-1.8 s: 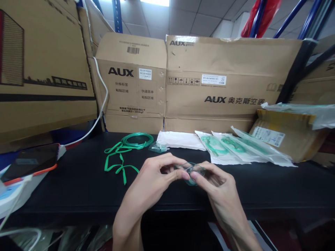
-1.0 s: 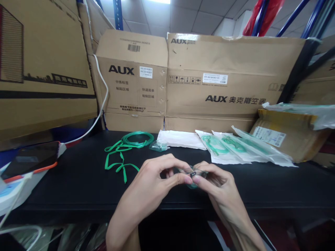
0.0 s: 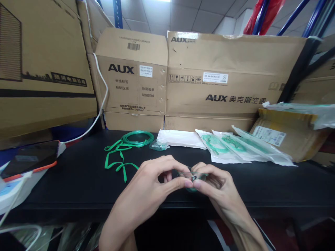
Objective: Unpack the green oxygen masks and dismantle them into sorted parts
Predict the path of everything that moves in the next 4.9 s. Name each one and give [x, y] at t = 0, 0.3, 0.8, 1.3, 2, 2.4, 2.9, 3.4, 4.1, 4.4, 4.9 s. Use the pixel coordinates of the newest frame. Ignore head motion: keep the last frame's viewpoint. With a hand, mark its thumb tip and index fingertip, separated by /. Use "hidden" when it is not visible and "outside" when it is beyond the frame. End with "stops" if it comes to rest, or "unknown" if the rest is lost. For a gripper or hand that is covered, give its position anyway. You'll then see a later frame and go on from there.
clear green oxygen mask: [193, 180] [197, 177] [199, 178] [186, 171] [198, 187] [204, 174] [205, 153] [201, 156] stops
left hand: [191, 181]/[191, 182] [200, 186]/[198, 175] [199, 177]/[197, 180] [188, 174]/[181, 174] [196, 190]/[197, 194] [200, 174]/[200, 174] [201, 157]/[202, 159] [198, 157]/[198, 160] [196, 162]/[197, 157] [196, 164]/[197, 160] [188, 158]/[199, 157]
right hand: [193, 184]/[196, 184] [206, 180]/[204, 178] [203, 179]/[203, 181] [187, 176]/[192, 176] [199, 194]/[204, 197] [204, 181]/[207, 180] [205, 162]/[212, 163] [198, 162]/[204, 162] [197, 167]/[203, 166] [196, 168]/[202, 169] [201, 162]/[198, 165]

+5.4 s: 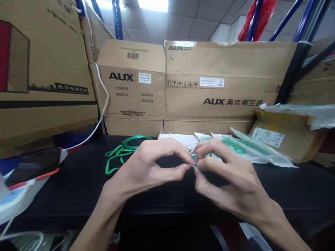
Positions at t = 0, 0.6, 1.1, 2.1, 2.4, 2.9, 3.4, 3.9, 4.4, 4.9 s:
left hand: [188, 167]/[195, 168] [187, 167]/[194, 168] [185, 175]/[187, 170] [176, 158]/[187, 169] [192, 176]/[191, 170] [197, 180]/[198, 173] [194, 170]/[200, 167] [190, 168]/[192, 172] [190, 167]/[189, 176] [190, 165]/[190, 175]
right hand: [199, 170]/[199, 179] [198, 168]/[200, 178] [196, 176]/[196, 170] [198, 175]/[197, 182] [197, 173]/[194, 175] [203, 165]/[200, 161] [204, 168]/[202, 166] [202, 165]/[200, 168] stops

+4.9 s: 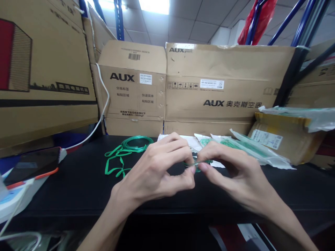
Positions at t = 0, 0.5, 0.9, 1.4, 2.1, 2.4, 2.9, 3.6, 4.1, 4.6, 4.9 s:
clear green oxygen mask: [197, 163] [201, 170] [200, 169] [199, 166] [196, 160] [194, 161] [195, 165] [183, 148] [182, 155] [184, 156] [184, 170]
left hand: [190, 166]/[190, 175] [199, 176]/[198, 177] [196, 169]/[198, 175] [192, 164]/[197, 170] [189, 160]/[196, 158] [191, 162]/[195, 162] [193, 172]/[193, 168] [187, 144]/[187, 150] [133, 155]/[128, 154] [120, 165]/[119, 164] [122, 140]/[123, 140]
right hand: [200, 165]/[200, 170] [200, 178]/[204, 179] [201, 172]/[202, 181] [199, 170]/[199, 175] [198, 163]/[198, 171] [197, 164]/[196, 169] [196, 169]/[197, 175] [187, 154]/[183, 141] [189, 161]/[183, 151] [191, 161]/[186, 150] [189, 173]/[184, 163]

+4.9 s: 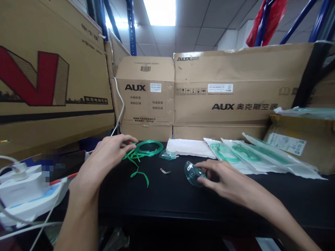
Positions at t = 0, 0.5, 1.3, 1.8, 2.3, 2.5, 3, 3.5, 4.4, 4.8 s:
clear green oxygen mask: [194, 174] [197, 176] [203, 176] [208, 176] [208, 176] [208, 176] [208, 176] [207, 160] [206, 151] [206, 151]
green elastic strap: [137, 166] [154, 169] [175, 184] [168, 164] [186, 171] [192, 174] [192, 178] [189, 178] [185, 175] [184, 175]
left hand: [136, 145]/[137, 144] [164, 146]/[165, 142] [190, 163]/[196, 162] [173, 148]/[178, 148] [164, 158]/[173, 149] [192, 164]/[194, 155] [196, 161]/[199, 166] [196, 158]/[200, 158] [197, 154]/[199, 159] [197, 152]/[200, 158]
right hand: [199, 178]/[194, 168] [201, 180]/[195, 169] [192, 174]/[189, 175] [217, 150]/[217, 154] [223, 145]/[219, 147] [204, 159]/[199, 163] [201, 161]/[200, 167] [202, 164]/[197, 150] [204, 157]/[202, 141] [205, 157]/[202, 141]

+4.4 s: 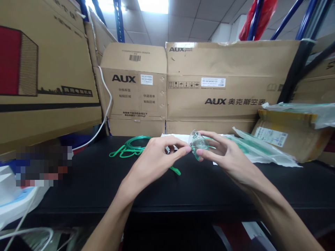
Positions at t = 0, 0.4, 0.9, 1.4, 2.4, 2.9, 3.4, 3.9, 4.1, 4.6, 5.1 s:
green elastic strap: [175, 170] [175, 170] [174, 171] [175, 173] [177, 183] [177, 183] [189, 160] [184, 164] [203, 149] [204, 149] [183, 164]
left hand: [189, 148]/[191, 153] [190, 146]/[192, 152] [190, 146]/[193, 153] [195, 148]/[199, 155] [198, 150]/[202, 153] [200, 153]/[203, 155] [201, 154]/[201, 158] [202, 153]/[206, 149] [203, 153]/[205, 152] [203, 153]/[204, 154] [194, 151]/[197, 148]
right hand: [196, 151]/[194, 135] [197, 150]/[194, 135] [196, 150]/[195, 134] [195, 150]/[192, 132] [200, 149]/[197, 152] [204, 146]/[203, 152] [213, 139]/[212, 137] [201, 146]/[203, 151] [212, 137]/[212, 143] [238, 124]/[240, 133] [199, 146]/[194, 129]

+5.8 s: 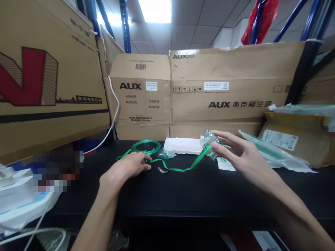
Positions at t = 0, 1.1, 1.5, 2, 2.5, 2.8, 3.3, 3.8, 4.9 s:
clear green oxygen mask: [209, 144] [201, 145] [203, 146] [203, 147] [199, 150] [200, 153] [200, 160] [205, 160] [200, 152]
green elastic strap: [181, 169] [188, 177] [186, 175] [186, 173] [182, 176] [187, 184] [184, 183] [186, 186] [183, 176]
left hand: [149, 166]/[151, 162] [186, 144]/[189, 144] [187, 147]/[189, 147] [191, 150]/[194, 147] [192, 143]/[194, 140] [195, 144]/[195, 142] [198, 147]/[204, 140] [205, 157]/[206, 141] [196, 151]/[199, 142]
right hand: [210, 145]/[206, 134] [206, 147]/[206, 141] [209, 145]/[208, 140] [207, 148]/[209, 142] [205, 153]/[206, 144] [212, 140]/[207, 147] [200, 150]/[199, 152] [206, 148]/[204, 150] [217, 143]/[216, 139]

